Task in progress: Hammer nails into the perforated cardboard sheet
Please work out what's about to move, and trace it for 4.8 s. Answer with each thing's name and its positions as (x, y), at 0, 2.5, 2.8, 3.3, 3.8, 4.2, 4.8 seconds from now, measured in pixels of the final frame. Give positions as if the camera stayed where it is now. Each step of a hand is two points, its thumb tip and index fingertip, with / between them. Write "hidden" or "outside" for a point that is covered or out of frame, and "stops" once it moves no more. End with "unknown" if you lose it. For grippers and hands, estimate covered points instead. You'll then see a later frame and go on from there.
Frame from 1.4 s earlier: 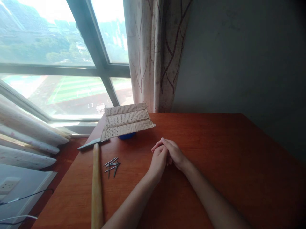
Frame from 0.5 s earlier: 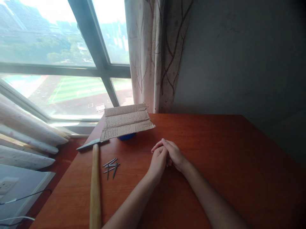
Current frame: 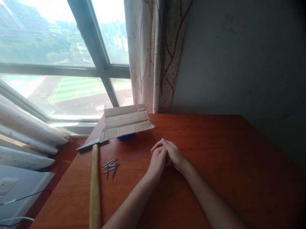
wooden-handled hammer: (95, 176) (128, 167) (177, 147) (201, 151) (204, 152) stops
left hand: (169, 146)/(169, 157) (142, 200)/(136, 185) (177, 174)/(173, 156) (177, 171)/(181, 173) stops
right hand: (162, 139)/(153, 149) (155, 153)/(150, 153) (174, 133)/(174, 132) (191, 131)/(193, 136) (195, 132)/(198, 138) (194, 133)/(197, 139) (195, 135)/(196, 138)

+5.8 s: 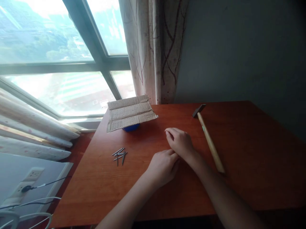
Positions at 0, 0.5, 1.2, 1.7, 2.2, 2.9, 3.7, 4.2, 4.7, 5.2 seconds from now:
left hand: (177, 161)/(179, 162) (124, 159)/(118, 161) (121, 158)/(120, 157) (121, 159)/(121, 157) (118, 161)/(121, 158) (123, 157)/(122, 151) (128, 149)/(128, 144) (126, 152)/(127, 148) (126, 154)/(128, 150) (125, 155)/(128, 151)
right hand: (168, 133)/(165, 134) (164, 138)/(161, 140) (163, 139)/(160, 140) stops

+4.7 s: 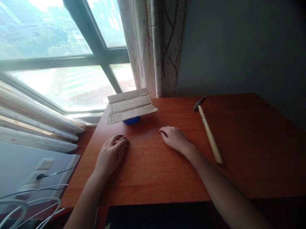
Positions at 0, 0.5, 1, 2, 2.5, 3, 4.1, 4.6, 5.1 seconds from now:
perforated cardboard sheet: (131, 106) (131, 106) (131, 106) (152, 115) (164, 124) (165, 123) (163, 121) stops
blue bowl: (131, 120) (131, 120) (131, 120) (152, 132) hidden hidden (160, 141) (160, 141) hidden
left hand: (126, 146)/(128, 142) (125, 147)/(128, 143) (120, 139)/(121, 135) (139, 117)/(139, 113) (147, 124)/(148, 118) (144, 125)/(144, 121) (136, 122)/(134, 116) (155, 141)/(161, 136) (157, 143)/(164, 138)
right hand: (163, 133)/(160, 134) (162, 133)/(159, 134) (162, 133)/(159, 134) (186, 109)/(182, 110) (186, 112)/(184, 111) (184, 116)/(184, 109) (183, 113)/(184, 109) (182, 114)/(183, 109) (180, 115)/(180, 110)

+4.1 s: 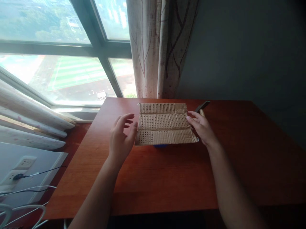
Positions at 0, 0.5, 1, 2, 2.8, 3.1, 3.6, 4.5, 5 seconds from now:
left hand: (138, 124)/(136, 117) (157, 144)/(163, 140) (160, 147)/(167, 142) (160, 147)/(169, 143) (161, 147)/(169, 143) (163, 150)/(170, 145) (142, 148)/(147, 140) (118, 149)/(117, 149) (117, 151)/(118, 151)
right hand: (186, 116)/(186, 112) (185, 117)/(186, 112) (184, 118)/(183, 113) (189, 120)/(189, 116) (192, 117)/(190, 114) (174, 136)/(169, 133) (172, 139)/(169, 133) stops

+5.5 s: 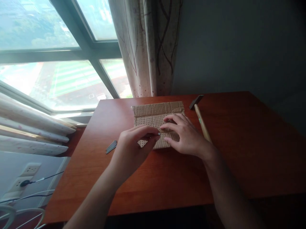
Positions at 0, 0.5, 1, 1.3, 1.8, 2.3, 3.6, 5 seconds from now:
wooden-handled hammer: (203, 126) (203, 126) (203, 126) (203, 126) (203, 126) (203, 126) (209, 131) (205, 137)
single steel nail: (158, 134) (163, 130) (162, 130) (163, 131) (164, 132) stops
left hand: (158, 138)/(159, 137) (162, 134)/(164, 132) (162, 134)/(164, 132) (162, 133)/(164, 131) (163, 135)/(166, 134) (163, 135)/(164, 134) (164, 136)/(166, 135) (164, 136)/(166, 136)
right hand: (166, 139)/(161, 130) (166, 139)/(161, 130) (167, 139)/(161, 129) (167, 139)/(161, 130) (167, 138)/(161, 130) (186, 114)/(182, 109) (201, 130)/(200, 134) (198, 138)/(194, 132)

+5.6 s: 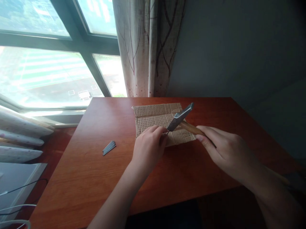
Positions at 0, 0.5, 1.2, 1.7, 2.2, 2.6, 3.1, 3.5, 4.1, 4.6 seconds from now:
wooden-handled hammer: (205, 136) (207, 135) (204, 139) (202, 140) (220, 130) (238, 126) (236, 125) (239, 124) (242, 125) (242, 125)
left hand: (164, 137)/(167, 135) (161, 142)/(162, 142) (161, 141)/(162, 141) (161, 141)/(162, 142) (160, 142)/(162, 142) (160, 141)/(162, 142) (160, 141)/(162, 141) (151, 141)/(155, 134) (111, 150)/(110, 150) (112, 150)/(109, 152)
right hand: (200, 137)/(194, 132) (202, 136)/(196, 130) (198, 139)/(193, 134) (195, 140)/(190, 134) (214, 131)/(209, 134) (225, 119)/(221, 125) (225, 116)/(219, 124) (231, 115)/(227, 131) stops

